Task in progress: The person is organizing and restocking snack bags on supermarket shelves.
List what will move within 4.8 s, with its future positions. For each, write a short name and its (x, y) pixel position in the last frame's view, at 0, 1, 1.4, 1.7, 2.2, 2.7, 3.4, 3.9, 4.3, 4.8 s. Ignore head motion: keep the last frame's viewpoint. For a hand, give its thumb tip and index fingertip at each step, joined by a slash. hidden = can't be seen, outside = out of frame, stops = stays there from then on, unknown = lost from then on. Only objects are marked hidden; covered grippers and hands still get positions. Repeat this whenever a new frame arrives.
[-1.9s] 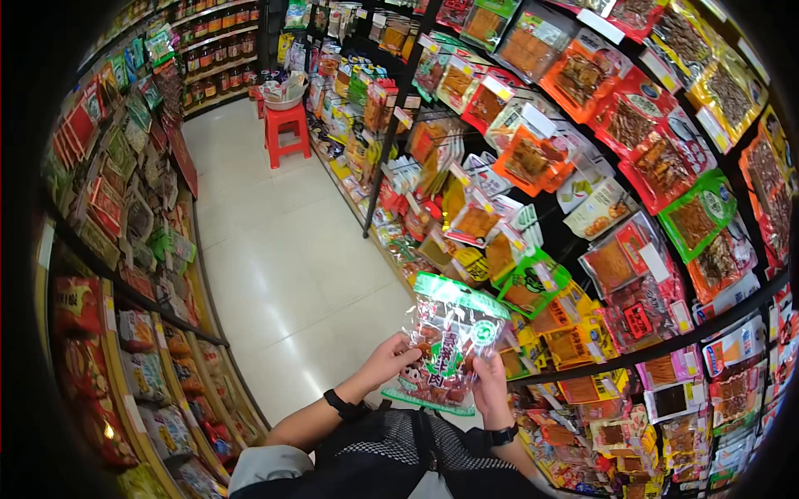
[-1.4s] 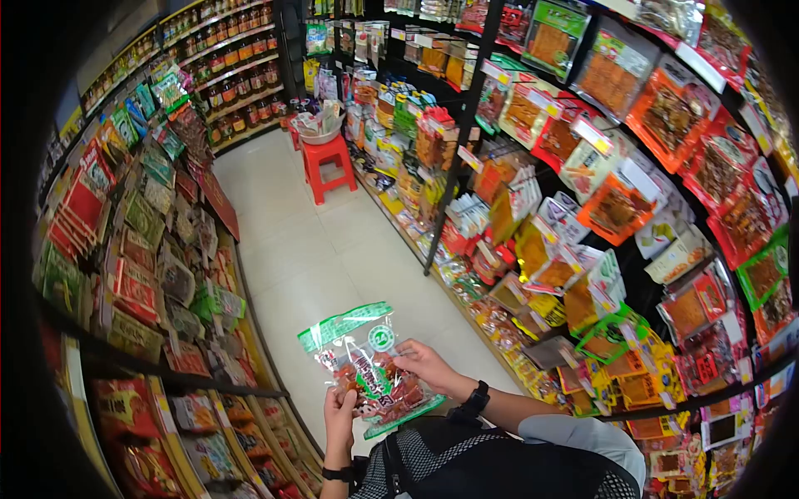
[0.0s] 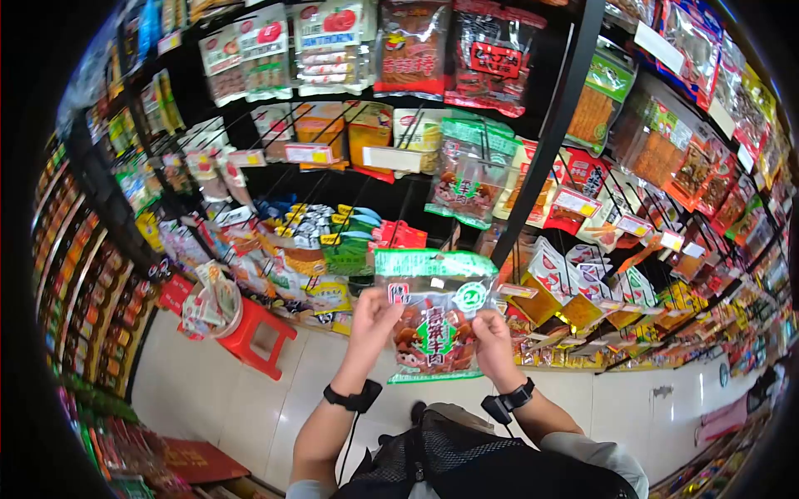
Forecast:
clear snack bag with green edges: (434, 317) (460, 229) (457, 223) (451, 217) (452, 216) (452, 216) (455, 220) (462, 203) (470, 192) (467, 197)
left hand: (398, 308)/(391, 296) (441, 198)/(435, 192) (440, 190)/(435, 186) (437, 181)/(430, 174) (442, 180)/(434, 173) (443, 180)/(436, 173) (432, 220)/(432, 204) (439, 211)/(437, 201) (455, 203)/(451, 194) (444, 224)/(437, 209)
right hand: (477, 320)/(474, 319) (496, 245)/(494, 243) (491, 237)/(490, 237) (482, 234)/(480, 233) (488, 231)/(485, 228) (488, 230)/(485, 229) (476, 243)/(487, 233) (469, 225)/(493, 209) (481, 205)/(499, 196) (459, 234)/(482, 209)

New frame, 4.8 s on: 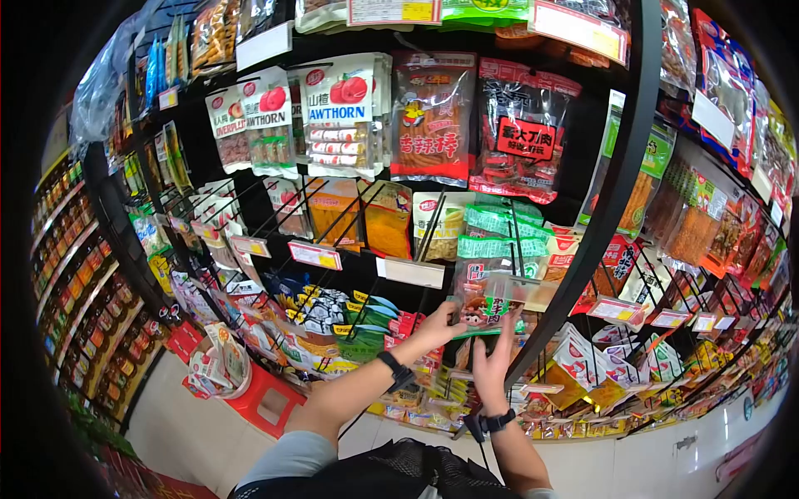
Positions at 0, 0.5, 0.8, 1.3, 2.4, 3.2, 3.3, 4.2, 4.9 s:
left hand: (466, 325)/(458, 306) (397, 368)/(405, 355) (374, 295)/(389, 275) (337, 112)/(336, 104) (396, 132)/(396, 125) (402, 137)/(399, 132) (402, 136)/(399, 129) (403, 139)/(400, 136) (401, 139)/(401, 137)
right hand: (483, 343)/(509, 316) (523, 365)/(520, 351) (572, 308)/(565, 295) (479, 216)/(478, 210) (466, 146)/(473, 147) (464, 147)/(472, 145) (461, 144)/(470, 143) (460, 142)/(463, 141) (459, 140)/(460, 139)

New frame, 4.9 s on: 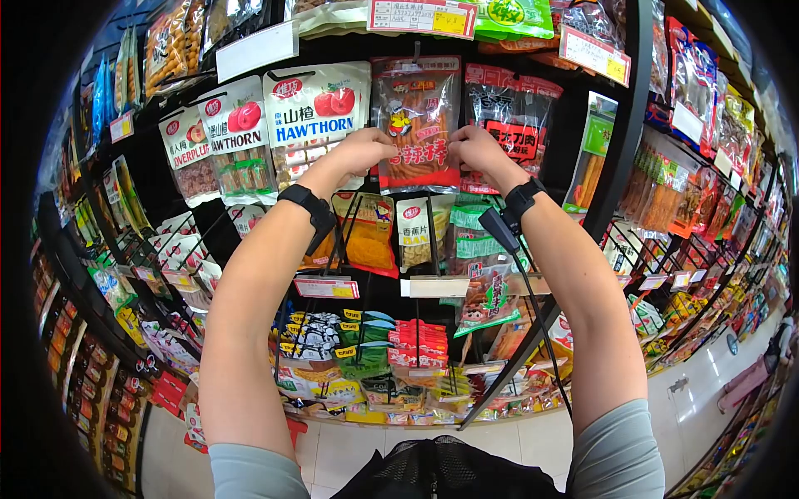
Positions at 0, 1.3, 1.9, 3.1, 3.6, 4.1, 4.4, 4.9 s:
red spicy stick bag with cartoon chef: (417, 125) (422, 128) (422, 142) (341, 336) (310, 425) (278, 498) outside (184, 485)
left hand: (397, 151)/(391, 148) (394, 139)/(390, 141) (388, 138)/(382, 117) (302, 388)/(289, 369) (303, 457)/(290, 440) outside outside (183, 496)/(182, 493)
right hand: (451, 146)/(450, 145) (457, 140)/(456, 141) (458, 141)/(450, 146) (404, 378)/(396, 376) (349, 439)/(350, 441) (306, 490)/(306, 492) (254, 496)/(254, 498) (200, 483)/(201, 485)

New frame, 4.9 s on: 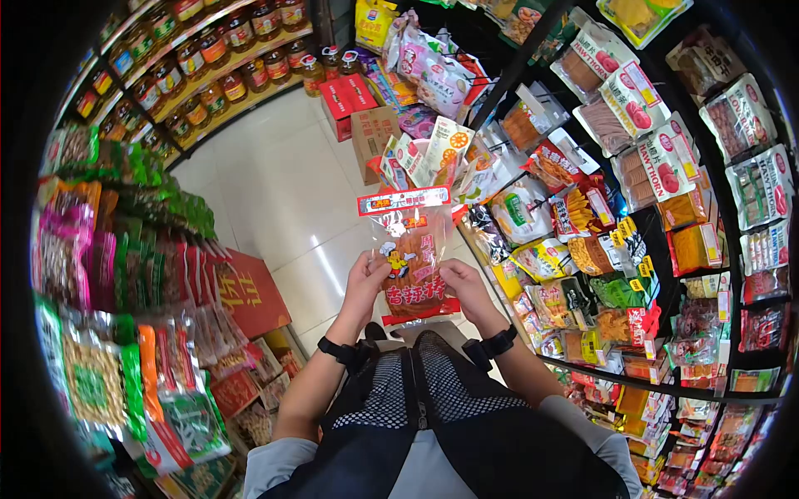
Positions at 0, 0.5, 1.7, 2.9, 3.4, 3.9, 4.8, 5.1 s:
red spicy stick bag with cartoon chef: (411, 256) (406, 166) (462, 162) (443, 179) (452, 177) stops
white hawthorn slices bag: (409, 157) (409, 157) (409, 157) (409, 157) (409, 157) (409, 157) (424, 166) (425, 162)
left hand: (389, 265)/(387, 258) (389, 158)/(390, 153) (457, 138)/(464, 142) (412, 149)/(420, 146) (419, 149)/(422, 149) stops
right hand: (444, 269)/(436, 270) (433, 175)/(428, 176) (455, 168)/(456, 167) (430, 176)/(441, 182) (436, 176)/(433, 182) (437, 181)/(435, 184) (429, 173)/(426, 179) (417, 166)/(429, 165)

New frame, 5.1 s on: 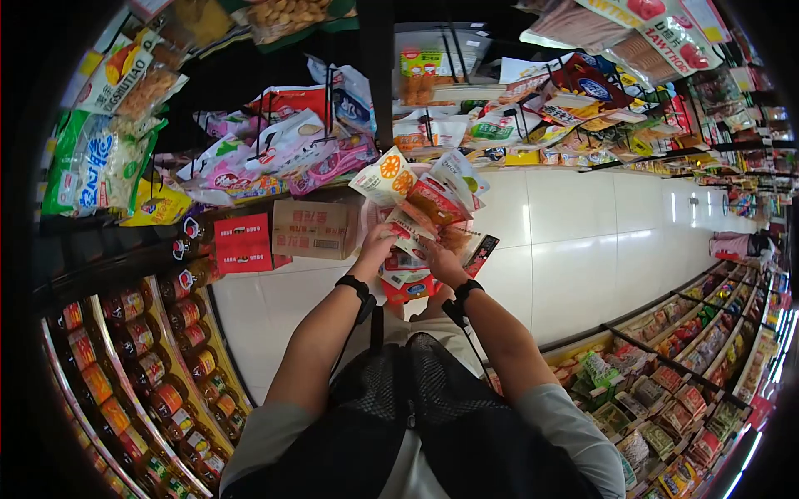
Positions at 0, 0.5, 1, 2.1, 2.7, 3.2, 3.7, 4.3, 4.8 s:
white hawthorn slices bag: (409, 233) (400, 232) (425, 252) (638, 207) (720, 117) (698, 100) (671, 58) (662, 50) (662, 50)
left hand: (396, 236)/(394, 228) (364, 220)/(370, 212) (396, 280)/(404, 263) (587, 250)/(589, 223) (700, 130)/(694, 115) (680, 118)/(674, 104) (640, 95)/(621, 76) (506, 226)/(504, 218) (364, 211)/(364, 192)
right hand: (420, 256)/(421, 236) (434, 233)/(434, 231) (487, 231)/(473, 233) (634, 239)/(624, 227) (721, 146)/(713, 149) (704, 130)/(693, 124) (678, 87)/(665, 88) (687, 128)/(682, 122) (634, 153)/(622, 149)

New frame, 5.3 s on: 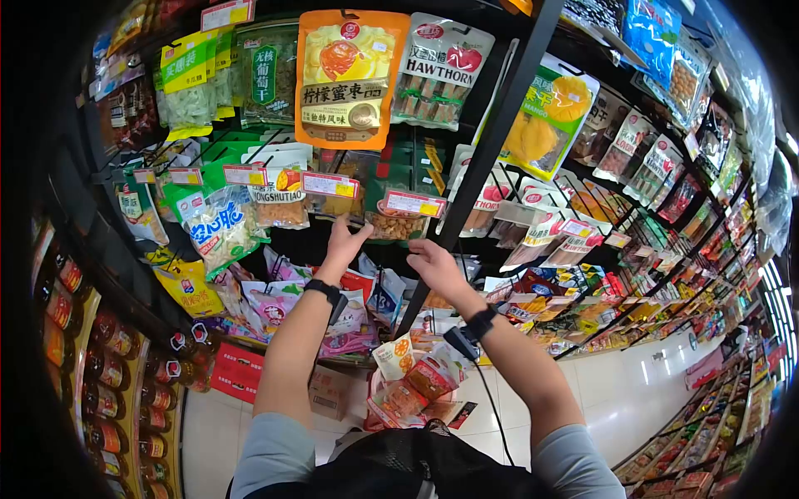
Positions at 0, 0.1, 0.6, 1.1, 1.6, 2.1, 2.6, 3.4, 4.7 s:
dark green nut bag: (402, 206) (396, 206) (391, 220) (390, 282) (414, 384) (414, 391) (415, 400) (415, 400) hidden
white Weilong spicy gluten bag: hidden hidden hidden hidden hidden hidden (445, 372) (456, 369) (568, 419)
left hand: (361, 225)/(349, 214) (376, 224)/(374, 216) (363, 227)/(359, 235) (345, 288)/(350, 293) (390, 382)/(392, 379) (392, 370)/(400, 364) (434, 365)/(437, 364) (436, 374)/(433, 356) (559, 430)/(557, 427)
right hand: (410, 258)/(412, 242) (404, 251)/(415, 237) (401, 245)/(426, 229) (409, 307)/(411, 288) (430, 396)/(434, 388) (442, 394)/(444, 388) (461, 379)/(462, 374) (469, 375)/(463, 376) (579, 429)/(569, 427)

